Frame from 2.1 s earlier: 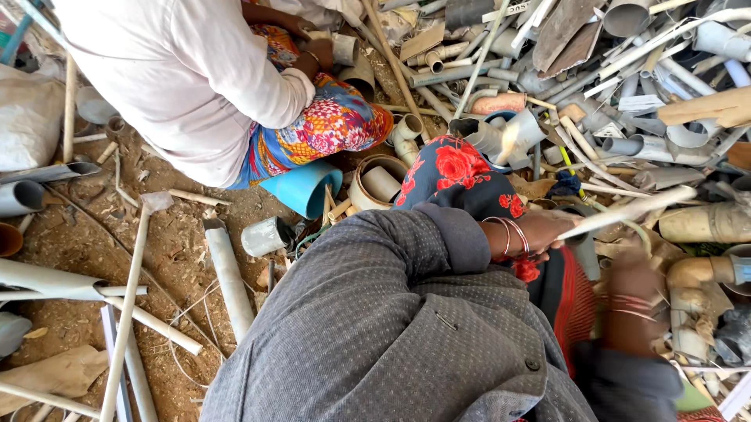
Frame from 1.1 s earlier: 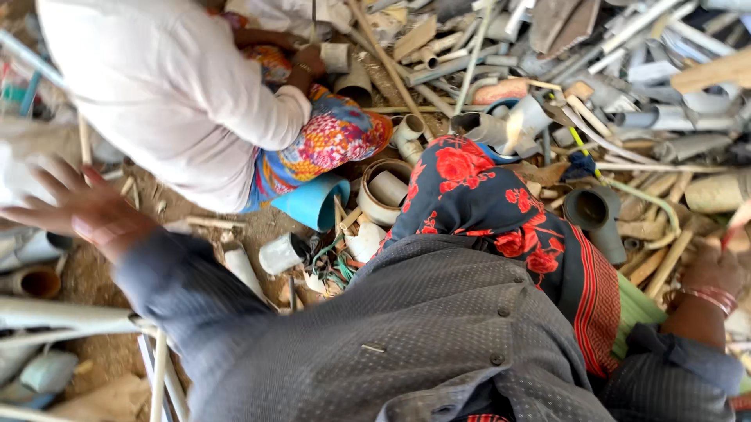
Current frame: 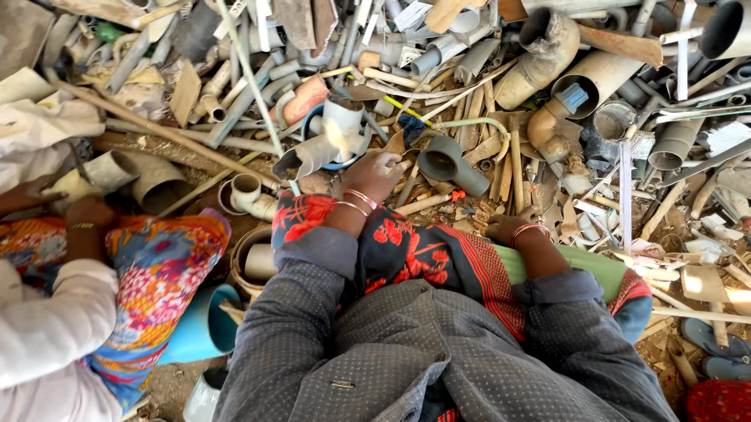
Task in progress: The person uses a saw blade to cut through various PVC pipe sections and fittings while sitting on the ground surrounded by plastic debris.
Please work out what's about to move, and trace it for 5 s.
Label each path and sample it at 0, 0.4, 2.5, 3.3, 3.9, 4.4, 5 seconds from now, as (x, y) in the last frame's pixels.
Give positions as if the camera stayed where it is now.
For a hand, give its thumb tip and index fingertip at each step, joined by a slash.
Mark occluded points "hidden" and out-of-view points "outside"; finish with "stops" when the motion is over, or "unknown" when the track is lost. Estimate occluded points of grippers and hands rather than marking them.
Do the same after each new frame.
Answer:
light blue-grey PVC pipe with blue stripe: (437, 53) hidden hidden (387, 75) (411, 79) (429, 83) (438, 92)
left hand: (403, 166)/(397, 161) (408, 128)/(402, 131) unknown
right hand: (483, 236)/(488, 223) (475, 227)/(475, 218) (476, 207)/(473, 206) (474, 203)/(470, 200) (470, 203)/(465, 200) (468, 198)/(463, 194) (466, 216)/(464, 211)

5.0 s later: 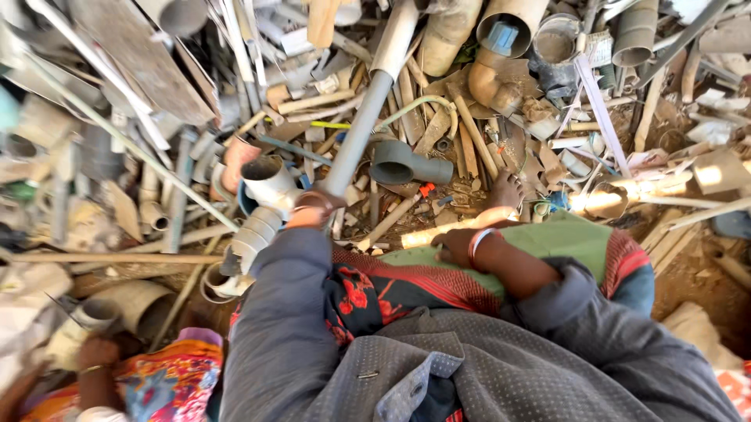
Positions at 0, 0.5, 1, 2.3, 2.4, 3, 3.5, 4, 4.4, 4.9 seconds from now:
red saw blade with blue handle: hidden hidden (430, 198) (376, 235) (377, 236) (363, 237) (365, 226) (366, 225) (348, 236) (321, 262)
light blue-grey PVC pipe with blue stripe: (356, 141) (274, 249) (355, 246) (416, 216) (411, 224) (388, 189) (391, 210) (389, 231) (385, 250) (392, 263)
long off-white PVC pipe: (397, 35) (397, 35) (397, 35) (397, 35) (397, 35) (365, 68) (358, 79) (340, 132) (355, 165) (449, 207)
left hand: (344, 207)/(330, 206) (230, 345)/(206, 320) (313, 314)/(293, 284) (401, 234)/(407, 237) (402, 236)/(414, 236) (385, 234)/(396, 236) (391, 239)/(398, 242) (389, 252)/(393, 266) (377, 267)/(376, 263) (360, 284)/(353, 277)
right hand: (443, 259)/(440, 249) (435, 253)/(436, 238) (455, 229)/(460, 217) (399, 245)/(399, 228) (404, 185)/(405, 176) (377, 85)/(383, 52) (383, 149)/(372, 118) (351, 188)/(352, 178) (381, 218)/(375, 203) (534, 195)/(528, 194)

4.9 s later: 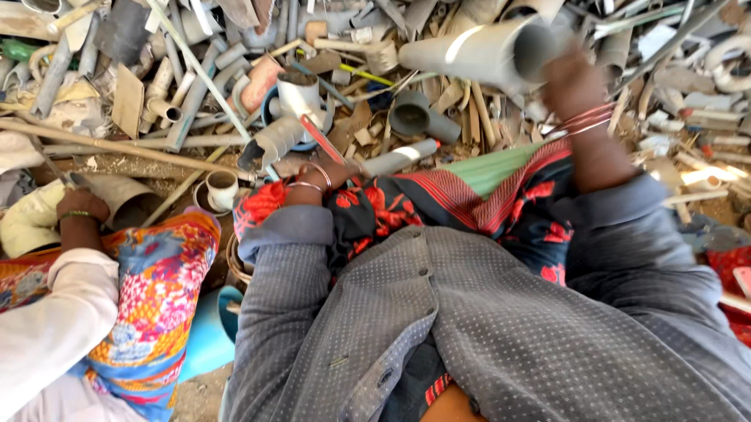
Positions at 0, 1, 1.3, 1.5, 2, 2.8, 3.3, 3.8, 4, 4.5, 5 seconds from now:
red saw blade with blue handle: (325, 143) (327, 140) (322, 137) (330, 135) (320, 84) (256, 223) (356, 148) hidden hidden hidden (370, 95)
light blue-grey PVC pipe with blue stripe: (393, 159) (400, 158) (396, 154) (402, 155) (364, 129) (373, 152) (347, 175) (360, 152) (376, 136) (354, 58) (339, 46)
long off-white PVC pipe: (481, 56) (467, 133) (457, 128) (456, 131) (446, 137) (573, 107) stops
left hand: (360, 170)/(350, 171) (364, 163)/(366, 169) (357, 155)/(362, 164) (364, 156)/(368, 164) (350, 101)/(347, 107) (287, 203)/(294, 202) (327, 247)/(306, 214) (312, 263)/(299, 225) (312, 256)/(296, 212) (277, 217)/(290, 191) (301, 243)/(284, 188)
right hand: (551, 69)/(547, 69) (577, 100)/(562, 103) (550, 113)/(545, 118) (536, 127)/(533, 131) (523, 126)/(522, 124) (367, 238)/(342, 195) (392, 196)/(392, 182) (409, 151)/(405, 146) (428, 117)/(426, 110) (415, 107)/(413, 96) (408, 126)/(409, 104)

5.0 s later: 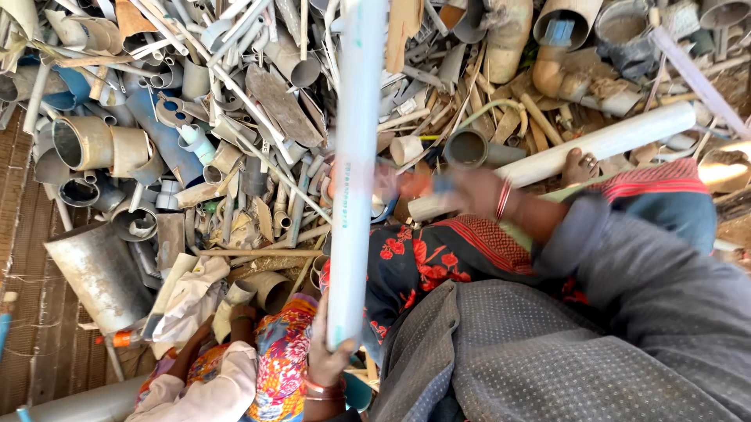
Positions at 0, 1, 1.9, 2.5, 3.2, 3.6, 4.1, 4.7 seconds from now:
red saw blade with blue handle: (405, 184) hidden (446, 124) (402, 215) (383, 227) (376, 268) (381, 248) (408, 203)
light blue-grey PVC pipe with blue stripe: (354, 170) (365, 167) (387, 195) (389, 195) (393, 182) (393, 186) (392, 198) (373, 191)
left hand: (354, 337)/(344, 288) (352, 293)/(326, 284) (355, 298)/(332, 288) (357, 296)/(331, 287) (356, 294)/(332, 286) (355, 294)/(330, 286) (353, 296)/(330, 289) (363, 299)/(340, 286)
right hand: (446, 198)/(444, 177) (475, 181)/(470, 163) (463, 190)/(457, 186) (438, 219)/(434, 209) (433, 237)/(426, 224) (432, 252)/(425, 241) (426, 248)/(425, 233) (495, 137)/(510, 129)

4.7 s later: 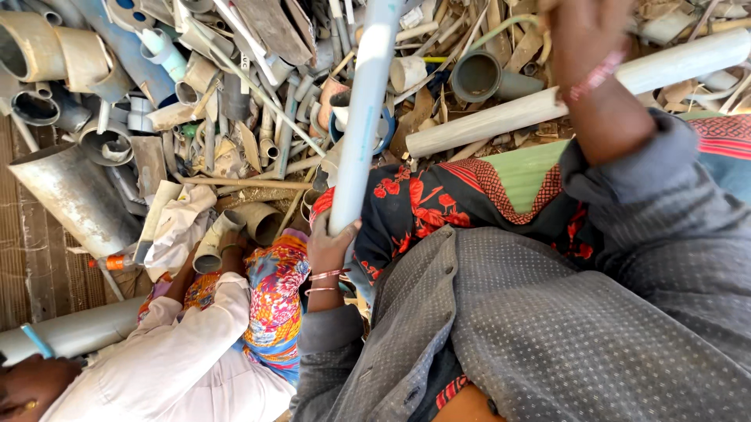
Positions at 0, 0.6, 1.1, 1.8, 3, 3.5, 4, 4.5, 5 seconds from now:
red saw blade with blue handle: (406, 119) (460, 29) (464, 53) (392, 140) (402, 78) (439, 50) (446, 54) (411, 122) (441, 127)
light blue-grey PVC pipe with blue stripe: (366, 105) (347, 126) (372, 135) (355, 150) (226, 151) (225, 176) (275, 184) (358, 227) (326, 263)
left hand: (357, 225)/(332, 211) (348, 213)/(368, 207) (350, 224)/(389, 212) (337, 221)/(380, 198) (306, 188)/(300, 155) (247, 160)/(253, 152) (315, 189)/(284, 182) (369, 222)/(335, 209) (349, 247)/(317, 241)
right hand: (513, 33)/(532, 24) (458, 85)/(468, 64) (443, 123)/(446, 115) (434, 161)/(435, 142) (448, 129)/(457, 103) (468, 99)/(473, 84) (475, 105)/(487, 82) (469, 167)/(473, 137) (468, 154)/(470, 144)

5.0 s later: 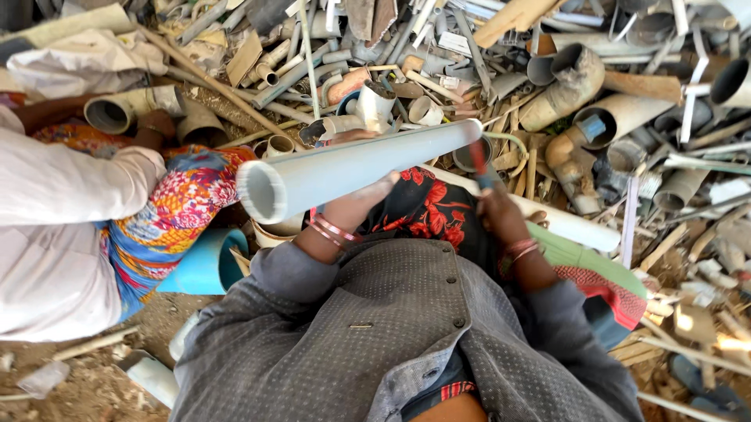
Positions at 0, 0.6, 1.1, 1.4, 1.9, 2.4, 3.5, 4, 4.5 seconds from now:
red saw blade with blue handle: (479, 158) (447, 144) (404, 182) (422, 173) (473, 144) (520, 118) (481, 139) (491, 128) (395, 151)
light blue-grey PVC pipe with blue stripe: (364, 164) (338, 135) (338, 122) (357, 114) (369, 117) (348, 95) (334, 135) (322, 113) (327, 106)
left hand: (395, 168)/(378, 141) (357, 154)/(323, 106) (337, 137)/(307, 100) (314, 121)/(319, 102) (308, 121)/(315, 109) (286, 106)/(290, 74) (374, 144)/(346, 104) (322, 111)/(313, 87) (328, 107)/(331, 88)
right hand: (483, 190)/(482, 187) (461, 205)/(463, 190) (443, 216)/(446, 191) (441, 213)/(445, 187) (452, 210)/(458, 188) (498, 184)/(494, 182) (465, 195)/(467, 181) (472, 190)/(479, 177) (446, 209)/(449, 192)

